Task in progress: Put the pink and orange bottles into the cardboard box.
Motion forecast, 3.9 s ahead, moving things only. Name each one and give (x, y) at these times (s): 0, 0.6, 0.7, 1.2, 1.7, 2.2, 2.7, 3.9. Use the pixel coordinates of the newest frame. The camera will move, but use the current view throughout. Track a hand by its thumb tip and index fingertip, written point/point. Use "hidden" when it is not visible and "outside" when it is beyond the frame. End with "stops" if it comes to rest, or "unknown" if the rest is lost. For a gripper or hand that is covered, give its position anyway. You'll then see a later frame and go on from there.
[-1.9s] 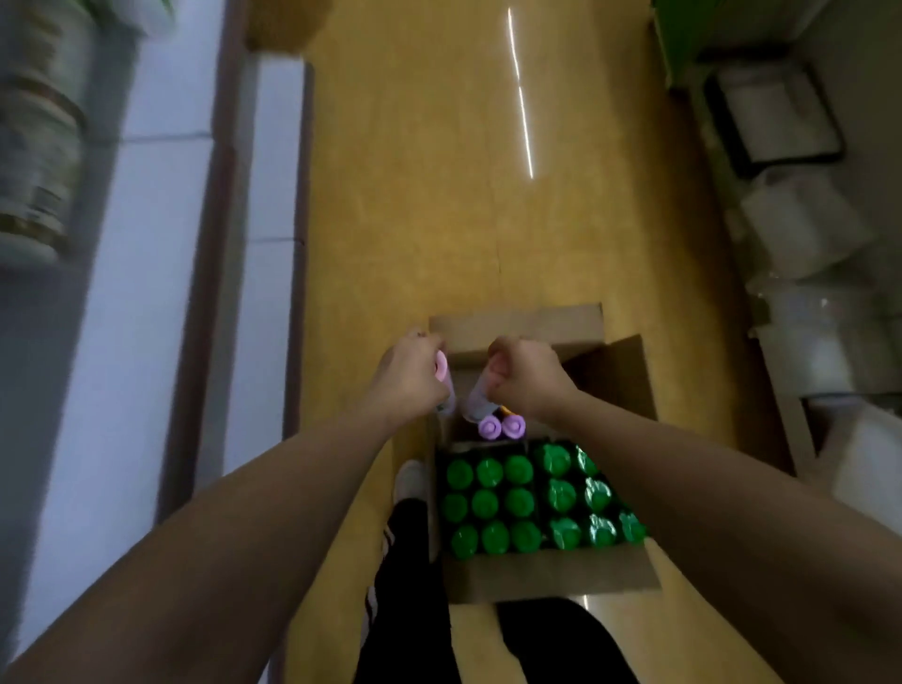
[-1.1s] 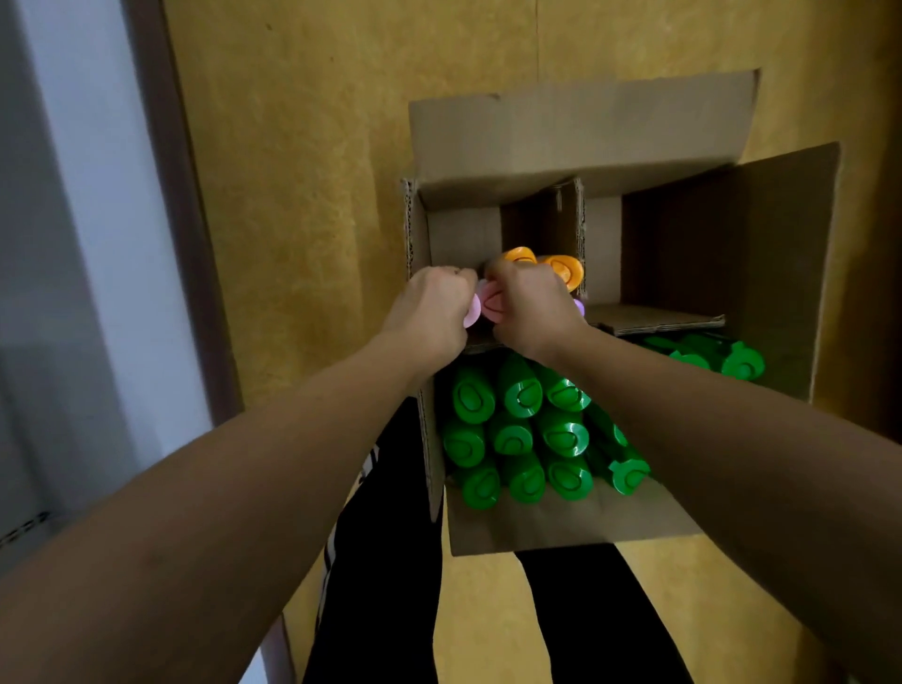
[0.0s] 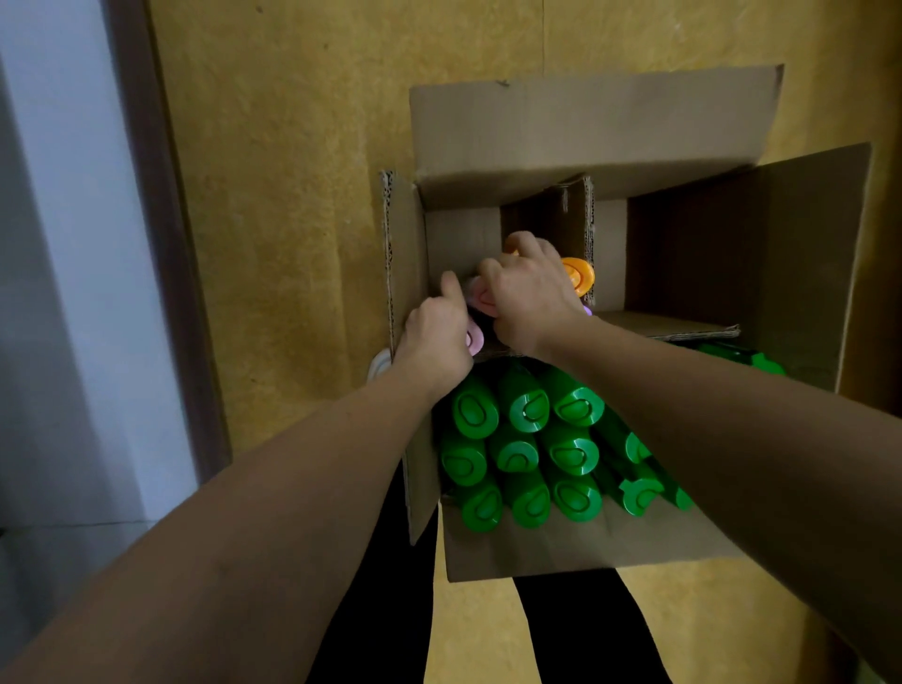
pink spray bottle: (472, 338) (474, 335) (476, 335) (490, 337) (490, 326) (490, 344) (490, 344) hidden
pink spray bottle: (481, 293) (471, 297) (467, 289) (469, 277) (483, 278) (483, 278) (483, 278) hidden
left hand: (463, 348)/(451, 289) (469, 341)/(455, 290) (477, 340)/(456, 297) (499, 350)/(454, 289) (510, 345)/(446, 253) (794, 389)/outside unknown
right hand: (492, 301)/(495, 277) (467, 293)/(477, 280) (468, 289)/(479, 276) (459, 296)/(475, 257) (534, 291)/(533, 219) outside unknown

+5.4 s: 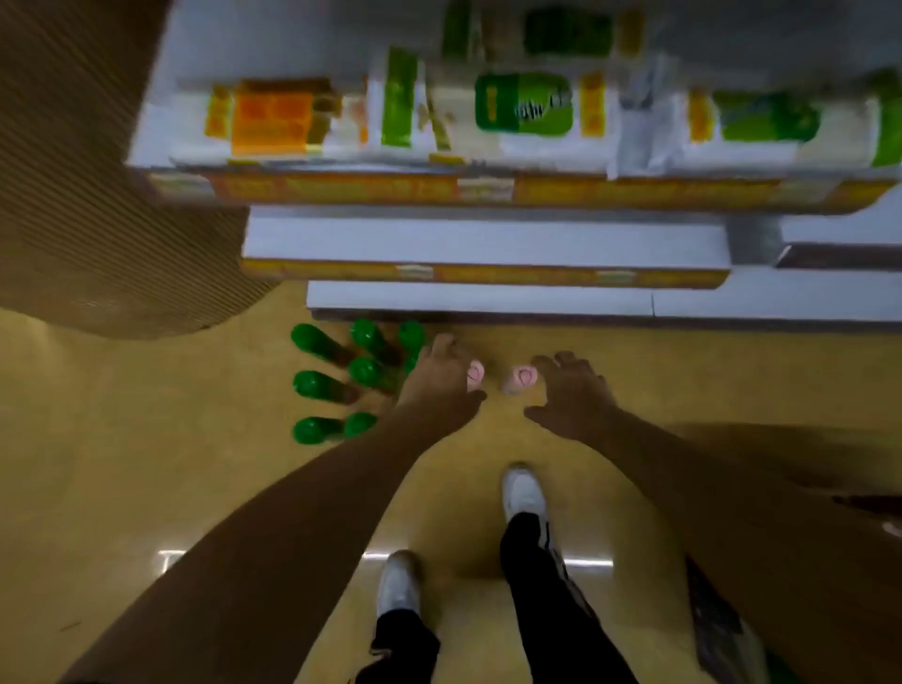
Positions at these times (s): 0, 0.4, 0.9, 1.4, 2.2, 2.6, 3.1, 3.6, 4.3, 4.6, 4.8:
pink spray bottle: (475, 375) (480, 374) (485, 373) (868, 249) hidden hidden hidden outside outside outside outside
pink spray bottle: (521, 378) (521, 378) (530, 383) outside hidden hidden hidden outside outside outside outside
left hand: (484, 393)/(468, 349) (484, 395)/(485, 355) (488, 374)/(492, 365) outside unknown
right hand: (521, 410)/(535, 361) (506, 393)/(510, 359) (545, 391)/(538, 370) outside unknown

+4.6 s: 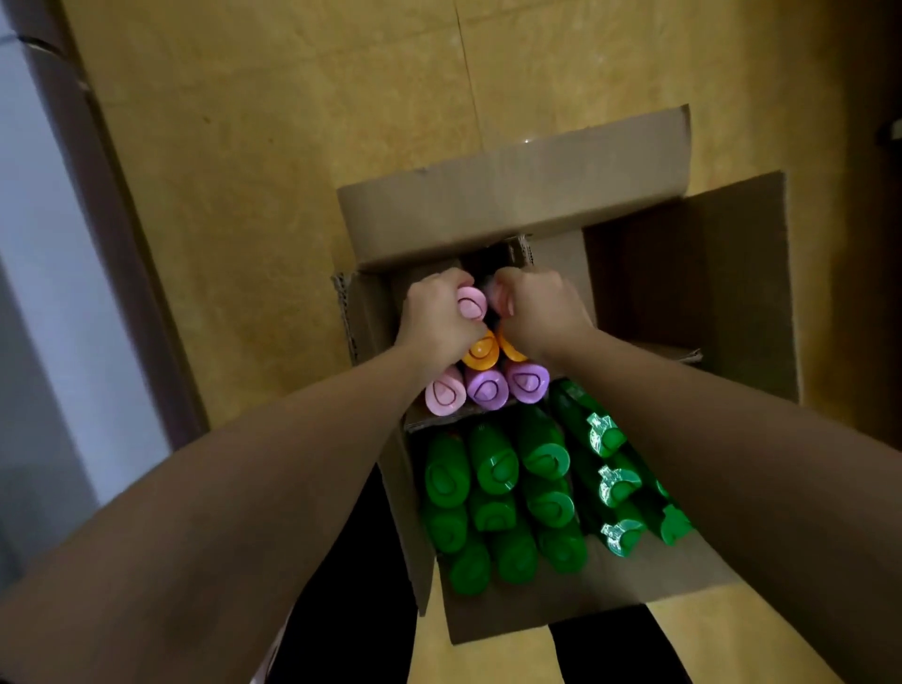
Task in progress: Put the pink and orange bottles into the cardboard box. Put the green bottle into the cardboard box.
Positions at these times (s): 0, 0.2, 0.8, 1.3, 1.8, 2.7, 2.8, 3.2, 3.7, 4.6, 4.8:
left hand: (481, 332)/(474, 297) (481, 327)/(469, 288) (458, 280)/(416, 161) unknown
right hand: (511, 322)/(503, 306) (511, 323)/(502, 276) (522, 282)/(514, 182) unknown

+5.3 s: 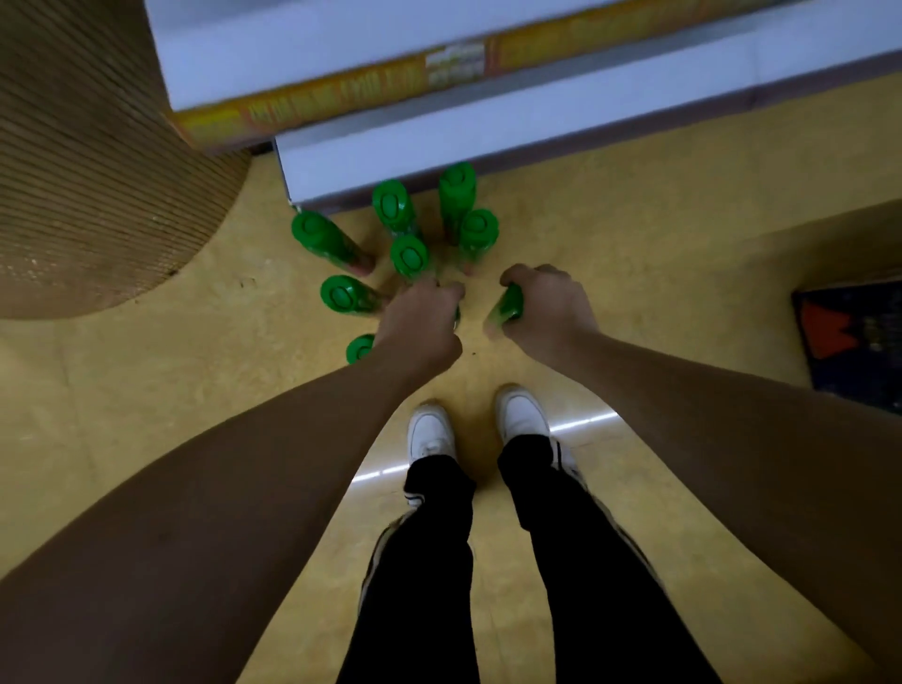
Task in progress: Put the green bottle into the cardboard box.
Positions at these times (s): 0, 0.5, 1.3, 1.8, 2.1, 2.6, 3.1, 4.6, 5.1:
green spray bottle: (455, 316) hidden hidden hidden hidden hidden outside outside hidden
green spray bottle: (505, 310) hidden hidden hidden hidden hidden outside outside hidden

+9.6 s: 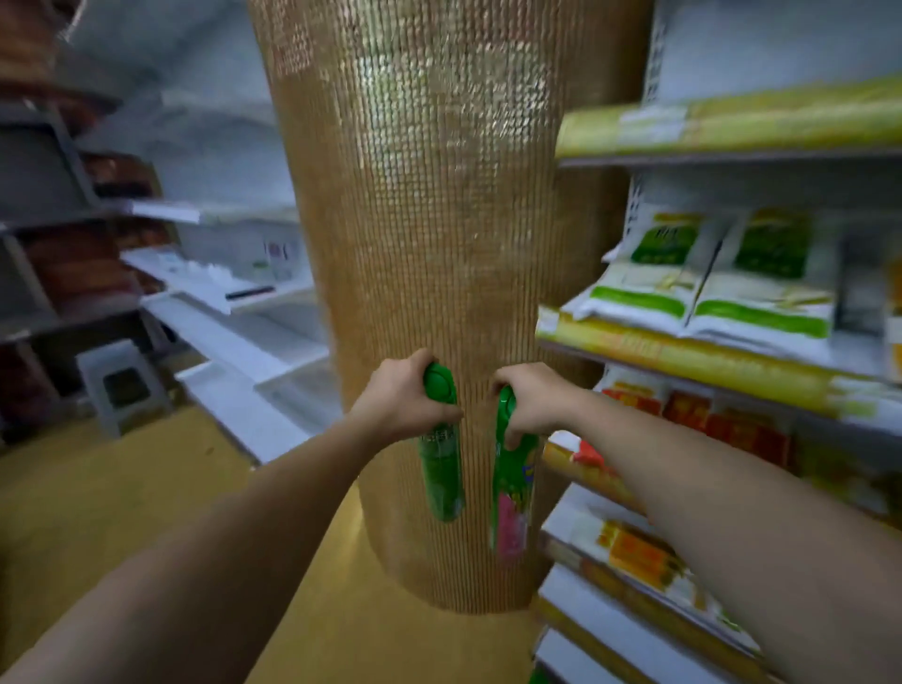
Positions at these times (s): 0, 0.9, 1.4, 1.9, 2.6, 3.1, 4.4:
green spray bottle: (441, 444) outside hidden hidden hidden hidden hidden

